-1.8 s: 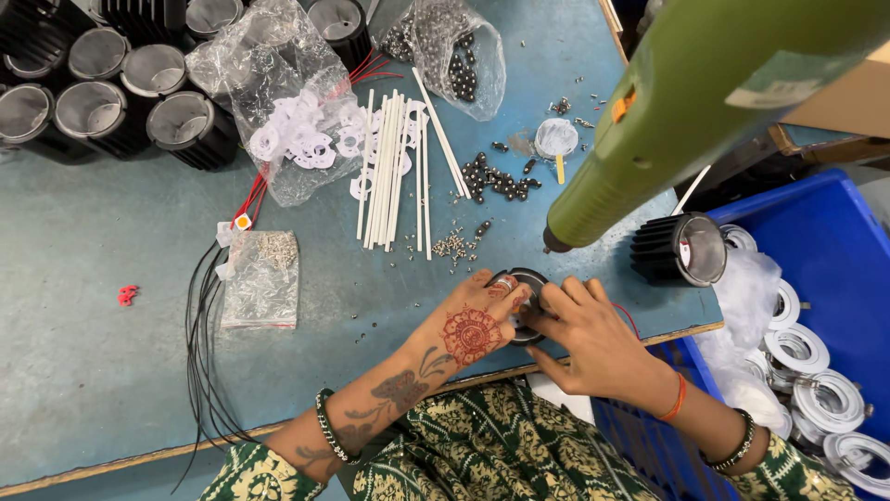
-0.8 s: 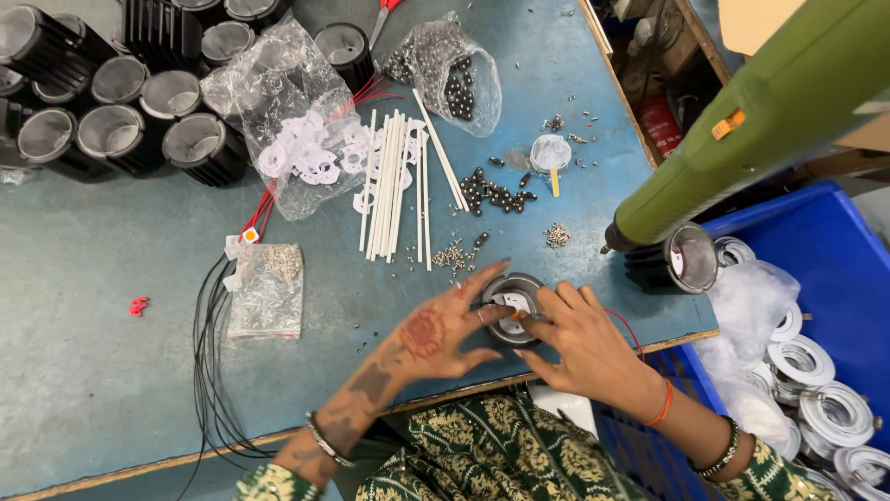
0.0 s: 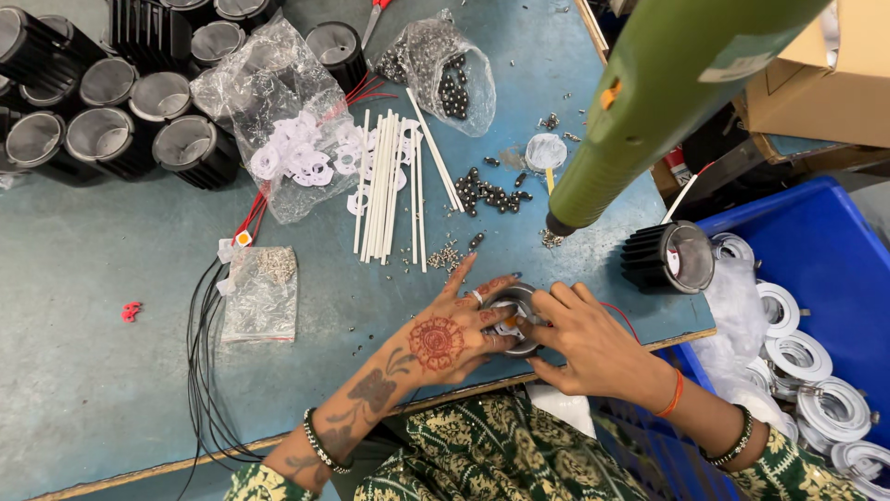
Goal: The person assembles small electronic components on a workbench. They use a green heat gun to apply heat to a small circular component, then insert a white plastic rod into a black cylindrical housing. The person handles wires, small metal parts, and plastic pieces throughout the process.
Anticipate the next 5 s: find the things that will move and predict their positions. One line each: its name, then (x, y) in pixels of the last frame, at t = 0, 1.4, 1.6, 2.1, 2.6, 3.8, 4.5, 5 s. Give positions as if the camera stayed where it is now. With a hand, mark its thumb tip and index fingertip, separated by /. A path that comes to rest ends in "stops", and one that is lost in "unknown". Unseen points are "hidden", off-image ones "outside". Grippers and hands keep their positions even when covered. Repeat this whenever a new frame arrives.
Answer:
green electric screwdriver: (661, 90) (661, 90) (661, 90) (661, 90) (661, 90) (688, 121) (743, 147) (676, 268)
left hand: (483, 354)/(511, 348) (489, 335)/(504, 339) (489, 337)/(506, 340) (492, 335)/(508, 340) (488, 335)/(512, 339) (475, 328)/(512, 335) (479, 324)/(513, 330) (485, 324)/(512, 336)
right hand: (537, 365)/(531, 332) (570, 257)/(561, 245) (554, 244)/(552, 238) (548, 252)/(552, 244) (561, 279)/(553, 264) (582, 300)/(574, 273) (796, 255)/(717, 132) (677, 346)/(611, 262)

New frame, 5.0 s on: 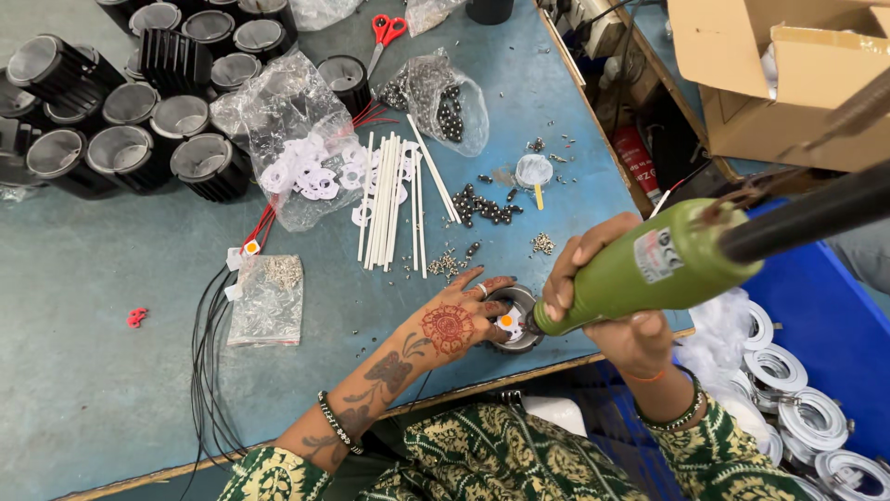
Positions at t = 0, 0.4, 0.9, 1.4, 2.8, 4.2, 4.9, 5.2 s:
green electric screwdriver: (647, 267) (617, 272) (611, 281) (619, 269) (741, 160) (677, 144) (572, 233) (569, 233)
left hand: (480, 332)/(506, 343) (479, 335)/(504, 345) (477, 341)/(507, 346) (476, 344)/(506, 346) (508, 243)/(510, 231) (457, 280)/(489, 274) (514, 347)/(469, 279) (530, 360)/(479, 275)
right hand: (643, 319)/(588, 258) (620, 308)/(576, 264) (607, 323)/(569, 275) (625, 303)/(577, 264) (748, 215)/(667, 168) (722, 206)/(602, 159) (582, 268)/(545, 223) (579, 266)/(544, 223)

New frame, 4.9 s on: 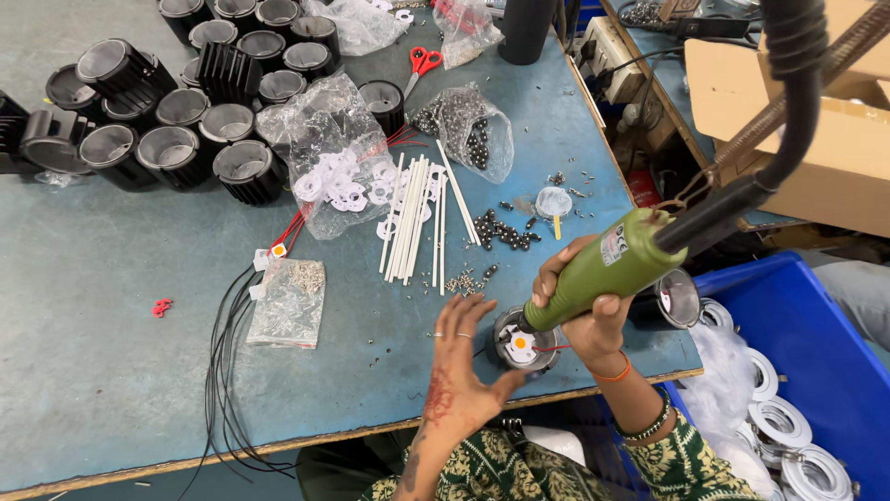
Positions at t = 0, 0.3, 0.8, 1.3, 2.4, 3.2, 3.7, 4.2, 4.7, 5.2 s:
black finned cylindrical lamp housing: (526, 342) (530, 345) (529, 345) (525, 344) (525, 344) (522, 352) (498, 368) (491, 366) (490, 362) (497, 354)
green electric screwdriver: (605, 270) (602, 269) (600, 269) (654, 221) (713, 142) stops
red lead wire: (552, 349) (552, 349) (552, 349) (552, 349) (552, 349) (552, 349) (608, 398) hidden hidden hidden
black lead wire: (478, 352) (478, 352) (478, 352) (478, 352) (478, 352) (585, 303) (539, 319) (541, 308) (544, 307) (432, 363)
left hand: (526, 375)/(488, 304) (539, 390)/(495, 302) (542, 377)/(506, 306) (477, 383)/(455, 318) (399, 485)/(406, 471) (524, 381)/(503, 315) (491, 414)/(488, 346) (451, 370)/(458, 337) (448, 366)/(456, 354) (392, 389)/(406, 377)
right hand: (607, 303)/(569, 258) (603, 301)/(568, 257) (606, 305)/(563, 264) (619, 282)/(670, 222) (473, 472)/(451, 456) (529, 362)/(525, 353) (497, 372)/(494, 330) (509, 373)/(495, 322) (505, 358)/(504, 345) (488, 396)/(494, 329)

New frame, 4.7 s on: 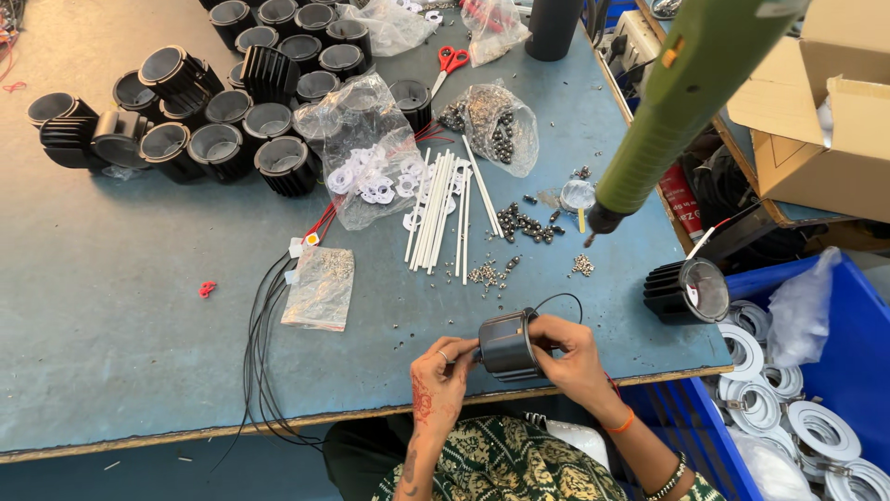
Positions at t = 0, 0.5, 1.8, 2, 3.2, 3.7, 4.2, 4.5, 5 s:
black finned cylindrical lamp housing: (510, 347) (517, 337) (493, 375) (495, 372) (476, 344) (480, 349) (484, 353) (486, 356) (505, 353)
white LED holder with yellow chip: hidden hidden (498, 374) (500, 371) (474, 349) (479, 350) (484, 351) (487, 352) (502, 351)
red lead wire: hidden hidden hidden hidden (693, 354) (692, 332) (690, 288) (668, 307) (682, 307)
black lead wire: (565, 295) (454, 349) (450, 390) (446, 390) hidden hidden hidden hidden hidden
left hand: (469, 351)/(477, 339) (414, 372)/(428, 360) (434, 401)/(444, 374) (425, 408)/(437, 380) (484, 385)/(456, 317) unknown
right hand: (525, 344)/(524, 331) (508, 379)/(514, 313) (483, 415)/(470, 337) (485, 410)/(474, 334) (701, 400)/(691, 396) (690, 412)/(690, 409) (538, 368)/(535, 361) (516, 374)/(516, 367) (525, 364)/(521, 356)

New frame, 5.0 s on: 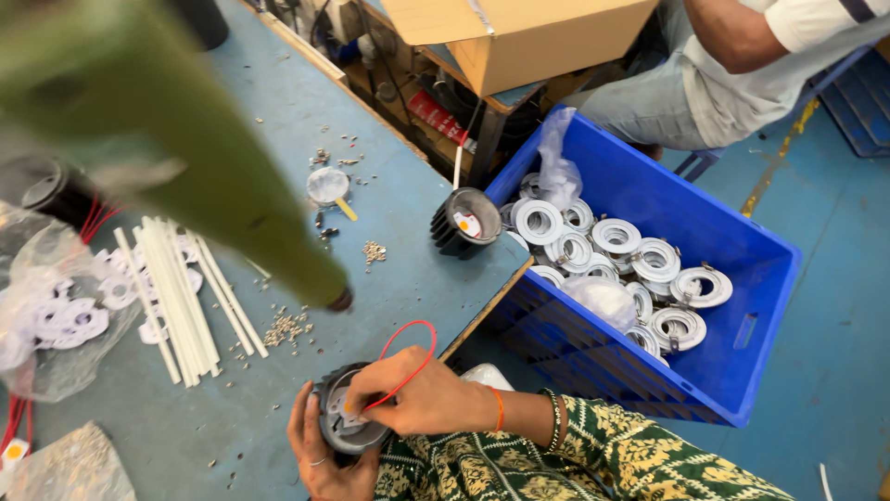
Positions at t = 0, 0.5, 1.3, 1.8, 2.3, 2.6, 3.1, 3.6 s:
red lead wire: (421, 324) (440, 322) (445, 341) (441, 349) (452, 359) (452, 364) (455, 368) (456, 371)
left hand: (380, 425)/(313, 398) (381, 419)/(309, 411) (373, 422)/(312, 423) (374, 427)/(303, 433) (377, 430)/(311, 434) (380, 432)/(306, 438) (381, 433)/(315, 434) (382, 430)/(316, 433)
right hand: (364, 418)/(356, 414) (366, 425)/(366, 417) (353, 443)/(354, 440) (354, 447)/(359, 445) (359, 441)/(361, 439) (361, 447)/(361, 447) (349, 447)/(348, 442) (349, 445)/(346, 441)

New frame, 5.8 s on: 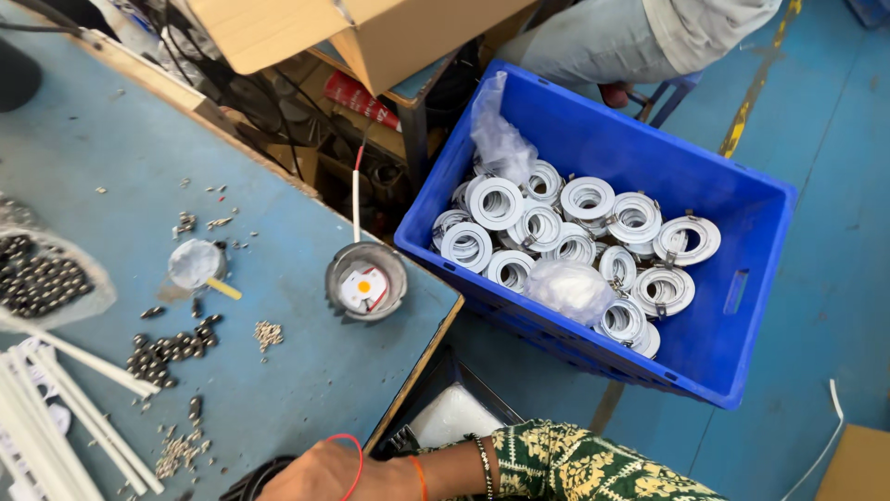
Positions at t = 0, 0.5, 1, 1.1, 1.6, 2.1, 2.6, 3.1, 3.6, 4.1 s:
red lead wire: (353, 443) (335, 445) (314, 448) (299, 456) outside outside outside outside outside hidden

